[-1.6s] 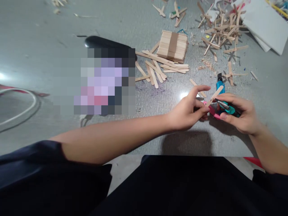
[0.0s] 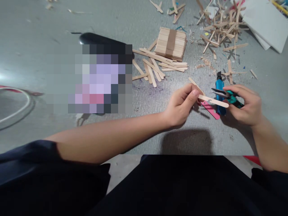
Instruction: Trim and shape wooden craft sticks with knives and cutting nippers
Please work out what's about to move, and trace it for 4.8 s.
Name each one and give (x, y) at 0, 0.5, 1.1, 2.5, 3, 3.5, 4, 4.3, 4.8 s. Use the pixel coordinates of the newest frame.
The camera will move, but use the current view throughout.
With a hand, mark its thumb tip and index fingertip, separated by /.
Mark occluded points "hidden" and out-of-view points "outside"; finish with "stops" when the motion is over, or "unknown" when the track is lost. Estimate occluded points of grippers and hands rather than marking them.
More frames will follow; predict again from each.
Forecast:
teal-handled pliers: (230, 97) (228, 101) (229, 103) (229, 106) (229, 99) (228, 103) (228, 104) (228, 103) (230, 105)
notched wooden craft stick: (212, 100) (211, 98) (211, 101) (209, 100) (207, 86) (210, 98) (211, 97) (211, 95) (213, 100)
left hand: (202, 90)/(198, 102) (201, 88)/(193, 100) (202, 89)/(194, 100) (207, 96)/(199, 104) (208, 96)/(198, 107) (204, 96)/(192, 110) (205, 98)/(192, 111) (206, 98)/(193, 111) (205, 99)/(195, 112)
right hand: (221, 102)/(219, 92) (221, 106)/(216, 97) (220, 107)/(216, 99) (219, 110)/(218, 109) (221, 103)/(219, 99) (220, 108)/(217, 104) stops

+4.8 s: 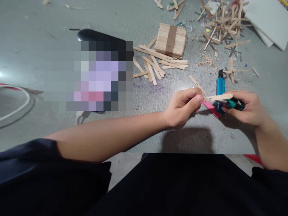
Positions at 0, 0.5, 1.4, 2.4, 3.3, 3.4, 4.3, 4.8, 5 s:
notched wooden craft stick: (214, 98) (215, 102) (210, 100) (211, 88) (210, 97) (210, 97) (210, 102) stops
left hand: (206, 97)/(196, 110) (209, 99)/(195, 112) (208, 93)/(194, 108) (216, 102)/(202, 104) (207, 90)/(199, 99) (208, 89)/(198, 99) (209, 95)/(199, 104) (203, 96)/(197, 104) (205, 94)/(197, 104)
right hand: (220, 108)/(218, 103) (221, 111)/(218, 108) (220, 112)/(218, 112) (221, 105)/(219, 106) (222, 105)/(217, 103) (222, 106)/(217, 103) (221, 109)/(217, 107) (221, 111)/(219, 111) (223, 111)/(222, 113)

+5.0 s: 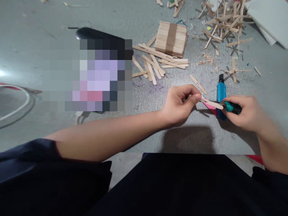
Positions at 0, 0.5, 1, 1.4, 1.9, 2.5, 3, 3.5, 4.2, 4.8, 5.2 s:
teal-handled pliers: (228, 107) (229, 107) (237, 99) (232, 102) (231, 104) (233, 107) (233, 108) (233, 107) (232, 106) (232, 104) (231, 100)
notched wooden craft stick: (209, 103) (209, 106) (216, 97) (214, 95) (213, 97) (212, 104) (213, 105) (214, 104) (213, 103) (211, 100) (208, 95)
left hand: (206, 94)/(197, 104) (209, 96)/(200, 106) (211, 106)/(203, 115) (205, 96)/(196, 111) (205, 96)/(193, 109) (208, 100)/(192, 113) (210, 101)/(193, 113) (213, 100)/(194, 112) (208, 100)/(194, 110) (207, 92)/(194, 108) (202, 87)/(192, 105)
right hand: (224, 111)/(223, 113) (223, 110)/(221, 112) (225, 101)/(225, 99) (223, 102)/(221, 101) (221, 107)/(218, 105) (221, 111)/(218, 111) (220, 112)/(217, 112) (218, 112)/(217, 111) (220, 111)/(217, 111) (227, 108)/(222, 107) (230, 104)/(225, 102)

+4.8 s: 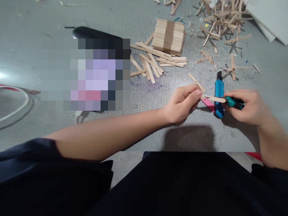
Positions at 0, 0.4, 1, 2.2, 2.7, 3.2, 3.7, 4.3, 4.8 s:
teal-handled pliers: (231, 102) (231, 97) (229, 99) (228, 103) (231, 96) (224, 100) (232, 88) (241, 90) (241, 90)
notched wooden craft stick: (209, 98) (206, 93) (209, 93) (209, 99) (205, 90) (197, 80) (194, 78) (194, 73) (191, 71)
left hand: (206, 90)/(193, 106) (200, 85)/(191, 103) (203, 86)/(192, 103) (206, 92)/(193, 105) (196, 83)/(188, 100) (192, 78)/(185, 95) (190, 76)/(185, 94) (193, 73)/(190, 88) (191, 71)/(189, 84)
right hand: (226, 106)/(221, 105) (229, 102)/(225, 99) (222, 103)/(218, 101) (222, 107)/(219, 107) (225, 100)/(224, 99) (207, 109)/(211, 98) (219, 92)/(225, 89) (205, 91)/(206, 93) (201, 89)/(201, 90)

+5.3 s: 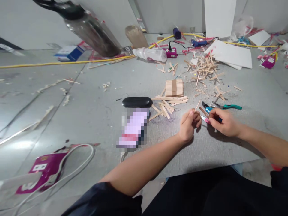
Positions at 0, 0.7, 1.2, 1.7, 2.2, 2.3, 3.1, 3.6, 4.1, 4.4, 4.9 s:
notched wooden craft stick: (197, 108) (200, 111) (205, 115) (209, 118) (208, 117) (207, 117) (202, 109) (200, 108) (200, 110) (202, 111) (200, 109)
notched wooden craft stick: (205, 113) (206, 116) (205, 118) (205, 120) (206, 116) (206, 116) (208, 115) (206, 115) (206, 116) (206, 116) (208, 114)
left hand: (196, 108)/(193, 120) (201, 112)/(196, 126) unknown
right hand: (208, 120)/(211, 122) (211, 126)/(213, 126) (210, 122)/(210, 123) (210, 122)/(209, 124) (211, 120)/(209, 120) (211, 120)/(209, 119) (213, 122)/(210, 121) (214, 122)/(210, 121) (214, 121)/(209, 122) (214, 121)/(209, 121) (215, 119)/(210, 120)

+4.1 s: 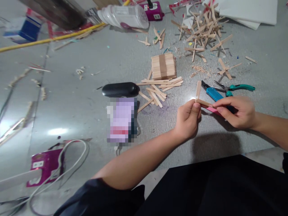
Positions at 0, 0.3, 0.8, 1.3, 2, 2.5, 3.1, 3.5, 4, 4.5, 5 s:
notched wooden craft stick: (198, 95) (201, 96) (198, 94) (199, 94) (196, 93) (184, 89) (186, 89) (186, 88) (188, 88) (189, 89) (190, 88)
notched wooden craft stick: (205, 103) (206, 104) (208, 102) (206, 102) (208, 99) (208, 118) stops
blue utility knife: (216, 95) (216, 95) (216, 95) (216, 95) (216, 95) (216, 95) (215, 96) (214, 94) (211, 102) (213, 100) (214, 97)
left hand: (200, 102)/(204, 112) (204, 103)/(204, 116) (201, 100)/(205, 110) (202, 100)/(208, 109) (200, 100)/(207, 106) (191, 95)/(199, 99) (194, 96)/(196, 110) (190, 95)/(192, 112) (191, 96)/(192, 113) (193, 97)/(193, 115) (194, 95)/(189, 114)
right hand: (216, 109)/(210, 110) (217, 108)/(210, 110) (218, 106)/(211, 109) (217, 107)/(210, 108) (219, 101)/(212, 103) (214, 105)/(215, 108) (215, 100)/(219, 96) (214, 102)/(216, 97) (219, 107)/(209, 99) (219, 106)/(211, 96) (220, 103)/(214, 93)

